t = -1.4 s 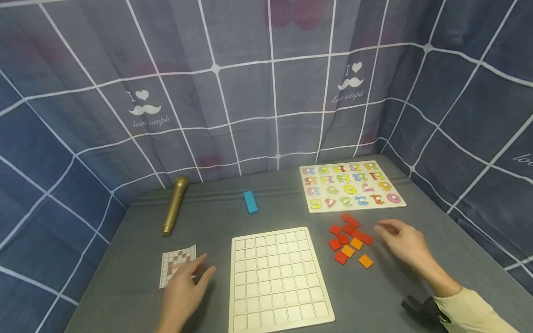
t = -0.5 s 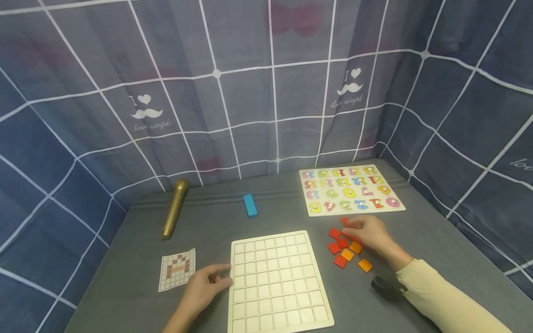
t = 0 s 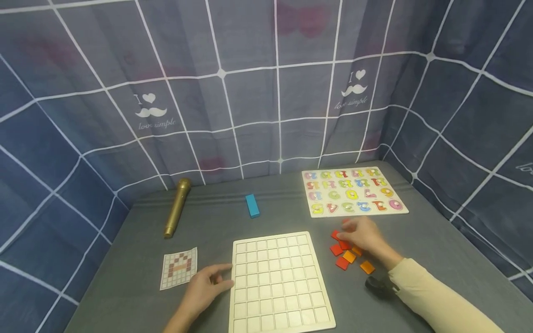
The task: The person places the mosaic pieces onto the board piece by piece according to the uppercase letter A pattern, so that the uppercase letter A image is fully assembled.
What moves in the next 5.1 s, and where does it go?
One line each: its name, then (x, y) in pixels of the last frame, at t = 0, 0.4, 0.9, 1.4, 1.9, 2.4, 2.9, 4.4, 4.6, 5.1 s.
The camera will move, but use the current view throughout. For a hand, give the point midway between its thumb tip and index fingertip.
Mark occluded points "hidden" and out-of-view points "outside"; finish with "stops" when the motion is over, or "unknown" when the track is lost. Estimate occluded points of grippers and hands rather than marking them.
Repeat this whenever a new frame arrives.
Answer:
red square mosaic tile: (336, 235) (335, 234) (336, 232) (324, 230) (286, 241) (273, 244) stops
right hand: (341, 234) (337, 237) (337, 237) (325, 237) (287, 245) (274, 249) stops

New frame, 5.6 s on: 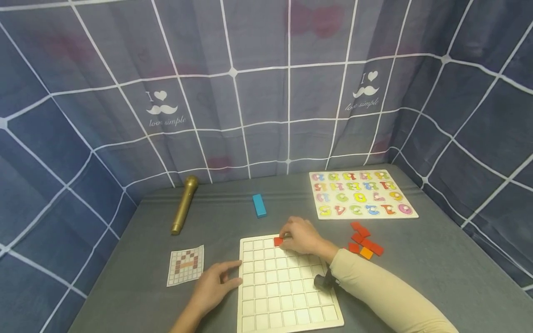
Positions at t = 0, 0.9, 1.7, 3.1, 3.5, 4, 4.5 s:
red square mosaic tile: (356, 226) hidden (355, 225) (310, 224) (282, 239) (273, 245) (270, 247)
right hand: (278, 246) (314, 223) (358, 231) (311, 230) (283, 245) (273, 251) (271, 251)

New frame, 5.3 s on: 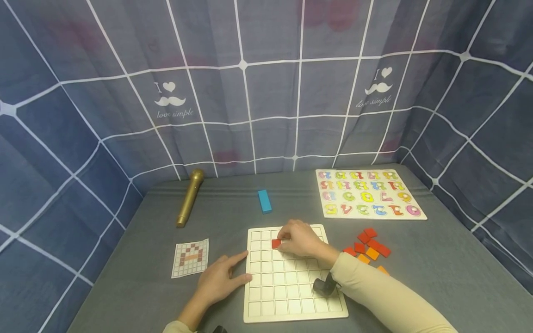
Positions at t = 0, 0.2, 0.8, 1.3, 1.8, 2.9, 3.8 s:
red square mosaic tile: (370, 232) (370, 232) (370, 232) (370, 231) (370, 230) (378, 230) (311, 238)
right hand: (277, 247) (276, 247) (281, 242) (361, 235) (373, 235) (382, 237) (313, 245)

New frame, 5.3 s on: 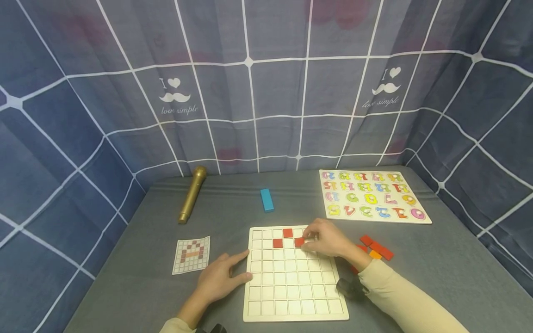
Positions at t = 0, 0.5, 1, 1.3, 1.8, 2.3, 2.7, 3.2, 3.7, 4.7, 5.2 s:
red square mosaic tile: (386, 253) (386, 253) (386, 253) (386, 253) (386, 253) (386, 253) (386, 254) (386, 255) (387, 252) (352, 247) (290, 257)
right hand: (302, 246) (302, 246) (303, 247) (303, 247) (303, 246) (308, 244) (353, 240) (385, 251) (386, 255) (351, 251) (293, 262)

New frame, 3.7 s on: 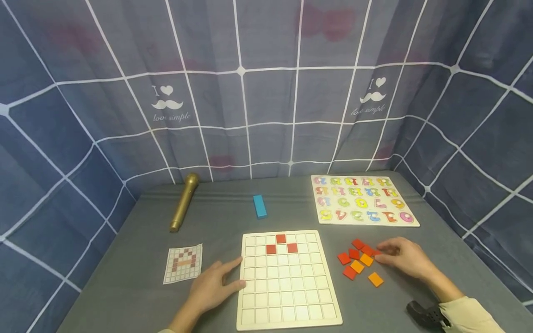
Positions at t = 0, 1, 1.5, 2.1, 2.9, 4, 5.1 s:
red square mosaic tile: (378, 254) (344, 250) (284, 262) (261, 261) stops
right hand: (377, 257) (343, 254) (287, 267) (264, 266) stops

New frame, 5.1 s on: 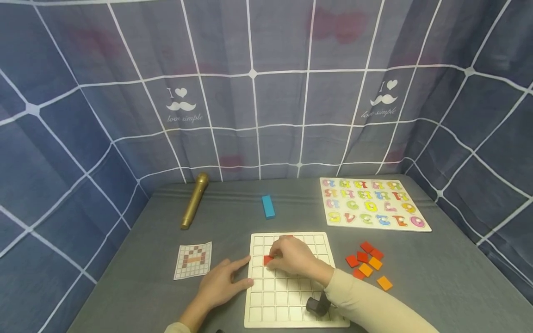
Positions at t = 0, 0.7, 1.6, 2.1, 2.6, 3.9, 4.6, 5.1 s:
red square mosaic tile: (366, 247) (366, 245) (361, 243) (362, 244) (355, 241) (353, 241) (351, 243) (348, 243)
right hand: (269, 264) (361, 249) (362, 248) (364, 250) (358, 247) (350, 245) stops

